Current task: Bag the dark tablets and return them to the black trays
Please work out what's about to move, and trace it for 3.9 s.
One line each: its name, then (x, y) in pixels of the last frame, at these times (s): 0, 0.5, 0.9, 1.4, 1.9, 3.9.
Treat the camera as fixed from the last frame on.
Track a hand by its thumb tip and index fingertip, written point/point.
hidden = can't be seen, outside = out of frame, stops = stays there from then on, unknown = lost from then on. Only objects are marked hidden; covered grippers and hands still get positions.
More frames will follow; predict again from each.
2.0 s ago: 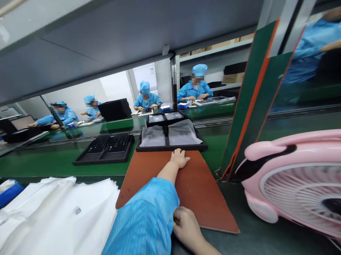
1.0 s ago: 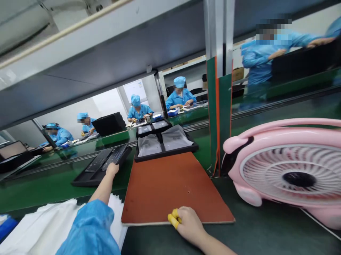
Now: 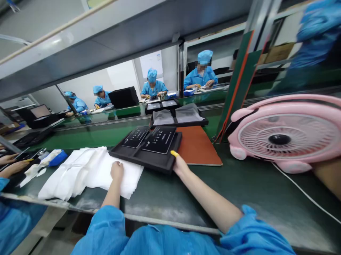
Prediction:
black tray: (147, 148) (161, 150) (171, 151) (177, 151) stops
dark tablet: (159, 140) (174, 141) (187, 142) (189, 140) (189, 140) (201, 136)
dark tablet: (135, 137) (145, 138) (152, 139) (156, 139) stops
translucent white bag: hidden hidden hidden hidden (113, 167) (146, 185)
left hand: (118, 162)/(119, 161) (120, 165)/(121, 165) (126, 165)/(128, 163) (127, 163)/(128, 165) (124, 160)/(125, 163) (163, 173)/(160, 181)

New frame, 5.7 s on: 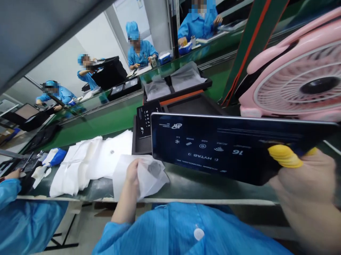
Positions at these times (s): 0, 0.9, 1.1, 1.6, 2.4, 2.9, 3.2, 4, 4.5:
dark tablet: (224, 147) (184, 157) (167, 157) (182, 146) (193, 149) (186, 146) (182, 147) (192, 141) (204, 119)
translucent white bag: hidden (142, 153) (152, 156) (174, 152) (192, 151) (185, 148) (182, 149) (191, 137) (203, 117)
right hand: (262, 147)/(265, 142) (198, 152)/(199, 152) (188, 151)/(191, 153) (200, 140)/(197, 138) (168, 114)/(165, 103) (192, 97)/(187, 92) unknown

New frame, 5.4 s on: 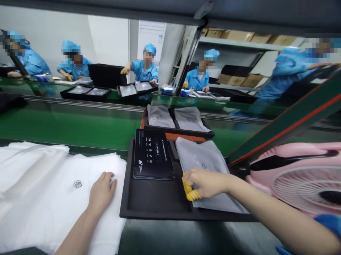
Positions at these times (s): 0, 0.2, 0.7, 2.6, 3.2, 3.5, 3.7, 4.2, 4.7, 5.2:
dark tablet: (208, 174) (209, 175) (193, 161) stops
dark tablet: (153, 154) (153, 154) (153, 154) outside (209, 247) (180, 246) outside (178, 243) outside outside
translucent white bag: (208, 174) (209, 175) (194, 160) stops
translucent white bag: (75, 198) (75, 198) (75, 198) (132, 254) (154, 213) outside outside (163, 246) outside outside
left hand: (113, 178)/(113, 178) (113, 178)/(113, 178) (111, 177)/(111, 181) (140, 218)/(129, 225) outside outside outside/(195, 231) outside/(147, 238) outside/(154, 228) unknown
right hand: (189, 201)/(191, 202) (191, 194)/(195, 198) (146, 126)/(149, 128) outside (233, 253)/(219, 233) (215, 251)/(207, 241) outside outside/(273, 226) outside/(302, 251) unknown

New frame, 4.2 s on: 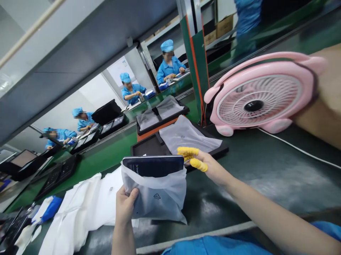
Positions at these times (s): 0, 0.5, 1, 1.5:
dark tablet: (155, 184) (161, 183) (161, 187) (162, 187)
translucent white bag: (156, 193) (162, 186) (161, 189) (160, 190)
left hand: (137, 187)/(135, 186) (141, 184)/(139, 182) (111, 177)/(118, 178) (112, 178)/(116, 181)
right hand: (189, 161)/(179, 151) (175, 156)/(170, 153) (173, 152)/(168, 154) (169, 152)/(165, 152)

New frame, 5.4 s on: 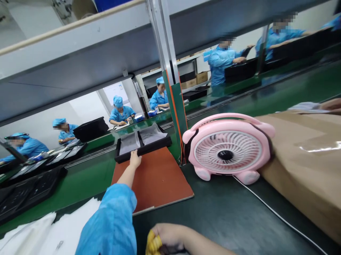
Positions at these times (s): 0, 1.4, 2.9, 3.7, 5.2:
stack of white bags: (75, 227) (75, 227) (75, 227) (75, 227) outside
left hand: (142, 158)/(140, 151) (124, 158)/(125, 159) (76, 229)/(79, 220) (52, 245)/(47, 241) (102, 208)/(102, 210)
right hand: outside (128, 236)/(131, 239) outside outside outside/(92, 244)

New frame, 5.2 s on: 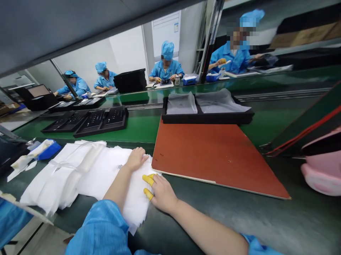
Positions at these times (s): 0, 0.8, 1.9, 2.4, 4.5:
stack of white bags: (120, 178) (129, 182) (122, 180) (123, 180) (117, 180)
left hand: (148, 156)/(146, 156) (135, 144)/(132, 152) (144, 153)/(140, 159) (143, 152)/(141, 154) unknown
right hand: (145, 191)/(142, 179) (151, 177)/(151, 164) (155, 170)/(152, 162) (155, 171)/(152, 163) unknown

